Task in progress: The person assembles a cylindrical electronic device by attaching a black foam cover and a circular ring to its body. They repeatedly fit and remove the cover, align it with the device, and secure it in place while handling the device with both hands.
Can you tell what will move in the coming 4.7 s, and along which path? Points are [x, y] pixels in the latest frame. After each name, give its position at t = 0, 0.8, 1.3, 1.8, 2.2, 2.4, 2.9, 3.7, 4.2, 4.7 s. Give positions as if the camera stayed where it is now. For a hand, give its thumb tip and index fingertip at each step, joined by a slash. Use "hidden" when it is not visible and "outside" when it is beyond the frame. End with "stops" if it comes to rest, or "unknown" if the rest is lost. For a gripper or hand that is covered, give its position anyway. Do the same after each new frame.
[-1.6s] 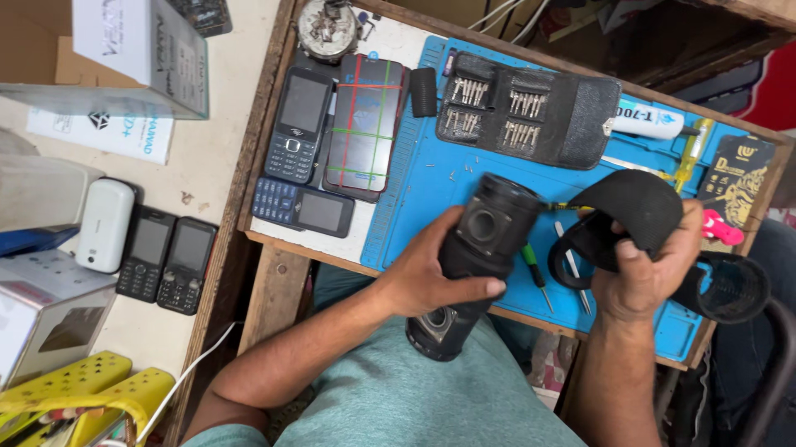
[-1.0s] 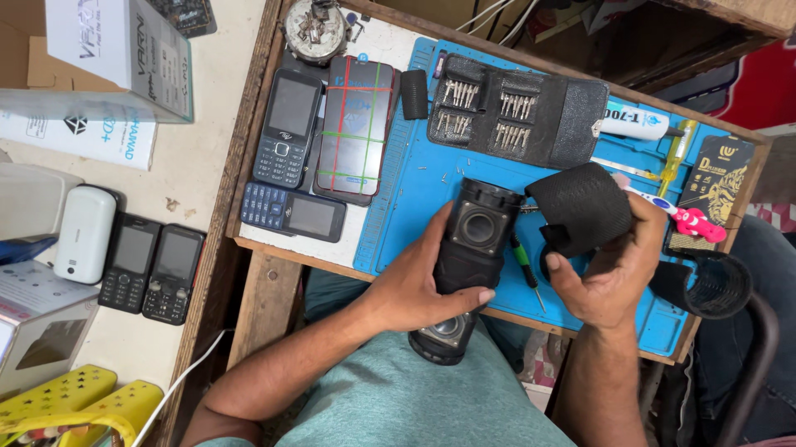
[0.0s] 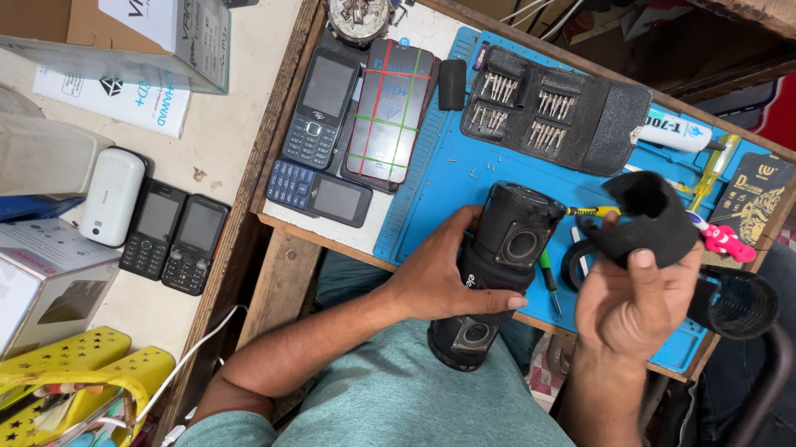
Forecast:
black cylindrical speaker body: [495, 276] [481, 243] [482, 243] [492, 244] [498, 249] [502, 253] [503, 241] [519, 252] [517, 252] [512, 256]
large curved black foam cover: [647, 221] [565, 249] [567, 260] [588, 273] [557, 320] [551, 343] [529, 331] [581, 308] [574, 298] [556, 301]
left hand: [512, 308]/[491, 216] [506, 264]/[485, 187] [511, 277]/[488, 181] [515, 295]/[491, 173] [478, 355]/[485, 187] [466, 360]/[479, 189] [462, 349]/[425, 172] [507, 345]/[532, 256] [514, 322]/[535, 256] [493, 302]/[516, 244]
right hand: [646, 253]/[671, 222] [599, 285]/[635, 215] [559, 304]/[589, 240] [619, 331]/[607, 214] [531, 385]/[596, 260] [530, 357]/[594, 288] [524, 331]/[571, 280] [575, 317]/[619, 247] [578, 358]/[606, 239] [537, 336]/[599, 244]

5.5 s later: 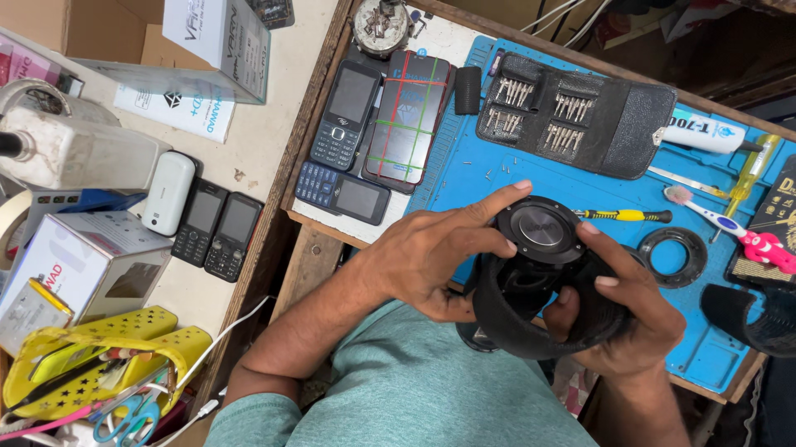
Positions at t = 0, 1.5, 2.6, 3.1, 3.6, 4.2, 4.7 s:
large curved black foam cover: [545, 313] [535, 303] [547, 308] [540, 304] [541, 295] [541, 300] [538, 281]
left hand: [492, 299]/[500, 240] [479, 348]/[504, 241] [522, 319]/[503, 266] [513, 366]/[515, 182] [520, 313]/[543, 213] [535, 342]/[537, 218] [539, 317]/[536, 210]
right hand: [555, 286]/[614, 277] [570, 271]/[599, 276] [566, 273]/[602, 280] [573, 276]/[607, 288] [567, 272]/[591, 279] [570, 286]/[601, 290] [546, 291]/[609, 253]

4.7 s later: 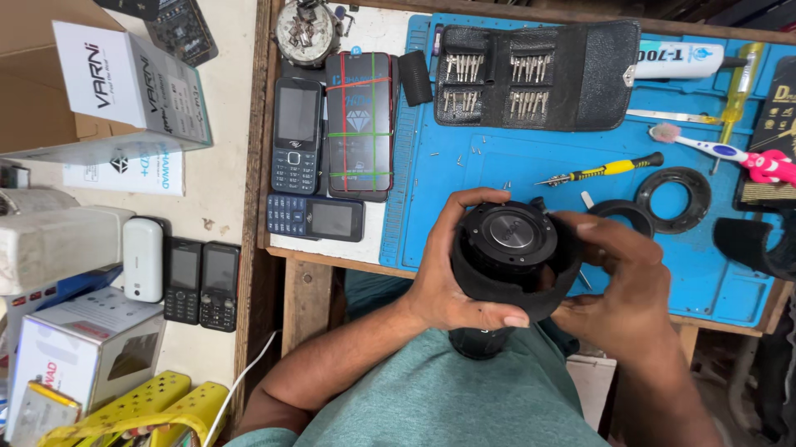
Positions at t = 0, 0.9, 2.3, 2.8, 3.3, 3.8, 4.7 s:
black cylindrical speaker body: [500, 271] [476, 279] [457, 247] [455, 234] [468, 220] [460, 224] [572, 251]
large curved black foam cover: [514, 276] [477, 250] [439, 172] [433, 170] [455, 183] [444, 185] [536, 176]
left hand: [518, 317]/[497, 200] [482, 283]/[472, 181] [369, 149]/[466, 140] [359, 149]/[460, 146] [399, 170]/[455, 140] [372, 157]/[458, 137] [545, 265]/[516, 127]
right hand: [528, 281]/[581, 231] [525, 336]/[608, 201] [504, 251]/[512, 197] [475, 297]/[494, 201] [462, 291]/[501, 198] [451, 297]/[504, 199] [629, 274]/[512, 237]

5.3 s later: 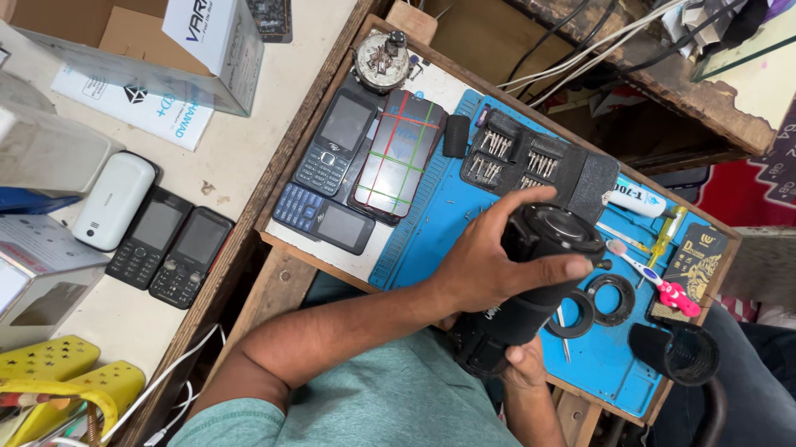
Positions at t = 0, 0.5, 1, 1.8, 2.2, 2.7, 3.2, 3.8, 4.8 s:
black cylindrical speaker body: [525, 292] [518, 291] [514, 292] [525, 303] [407, 279] [417, 270] [442, 265] [447, 264] [426, 254]
large curved black foam cover: [547, 268] [545, 258] [545, 234] [560, 243] [416, 231] [438, 222] [423, 224] [432, 224] [398, 215]
small black ribbed cover piece: [456, 135] [456, 135] [456, 135] [456, 135] [456, 135] [444, 127] [488, 212] [468, 219] [549, 211]
left hand: [585, 275]/[552, 198] [559, 240]/[555, 188] [530, 209]/[551, 195] [502, 236]/[522, 170] [328, 251]/[431, 204] [387, 213]/[437, 195] [413, 193]/[464, 195] [435, 193]/[468, 198] [394, 182]/[448, 180]
right hand: [513, 347]/[495, 286] [524, 339]/[483, 287] [553, 326]/[489, 283] [571, 326]/[469, 281] [460, 310]/[407, 301] [437, 152]/[434, 101] [478, 243]/[505, 186] [464, 252]/[467, 219] [566, 211]/[580, 205]

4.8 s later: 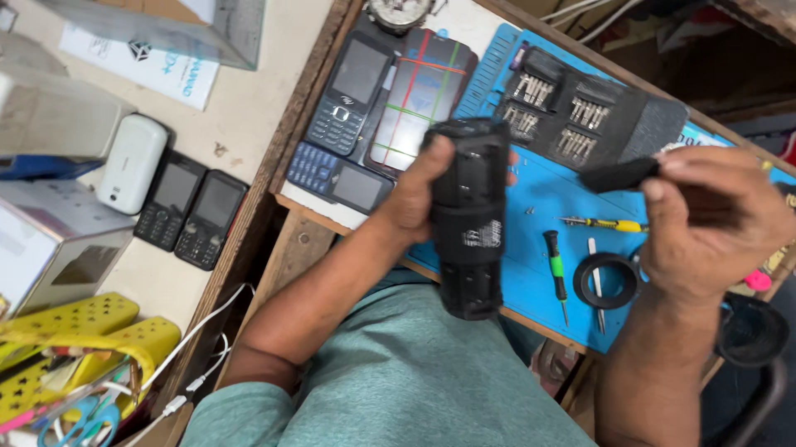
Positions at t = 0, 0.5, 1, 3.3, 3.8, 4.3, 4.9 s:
black cylindrical speaker body: [469, 220] [436, 192] [469, 181] [457, 206] [456, 195] [460, 212] [487, 280]
large curved black foam cover: [440, 176] [443, 132] [486, 128] [455, 146] [461, 142] [487, 177] [464, 244]
small black ribbed cover piece: [618, 175] [596, 178] stops
left hand: [437, 139]/[498, 138] [355, 133]/[441, 92] [424, 136]/[465, 93] [366, 172]/[442, 97] [392, 174]/[434, 85] [426, 197]/[465, 92] [477, 224]/[498, 178]
right hand: [640, 175]/[659, 168] [617, 199]/[633, 187] [528, 358]/[532, 354] unknown

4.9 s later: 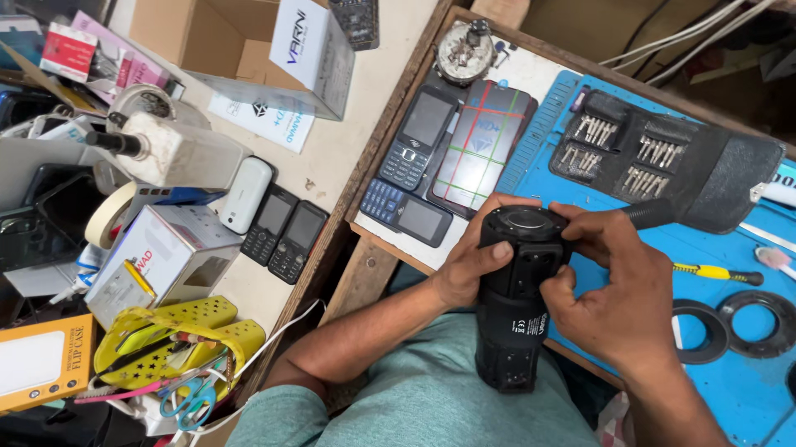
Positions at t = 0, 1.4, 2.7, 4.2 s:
black cylindrical speaker body: [516, 300] [534, 309] [535, 305] [527, 322]
large curved black foam cover: [495, 267] [583, 266] [525, 263] [526, 271]
left hand: [504, 248]/[533, 210] [516, 249]/[547, 217] [540, 281]/[538, 245] [557, 306]/[539, 258]
right hand: [562, 266]/[572, 228] [572, 273]/[631, 258] [600, 266]/[614, 250] [593, 278]/[602, 266]

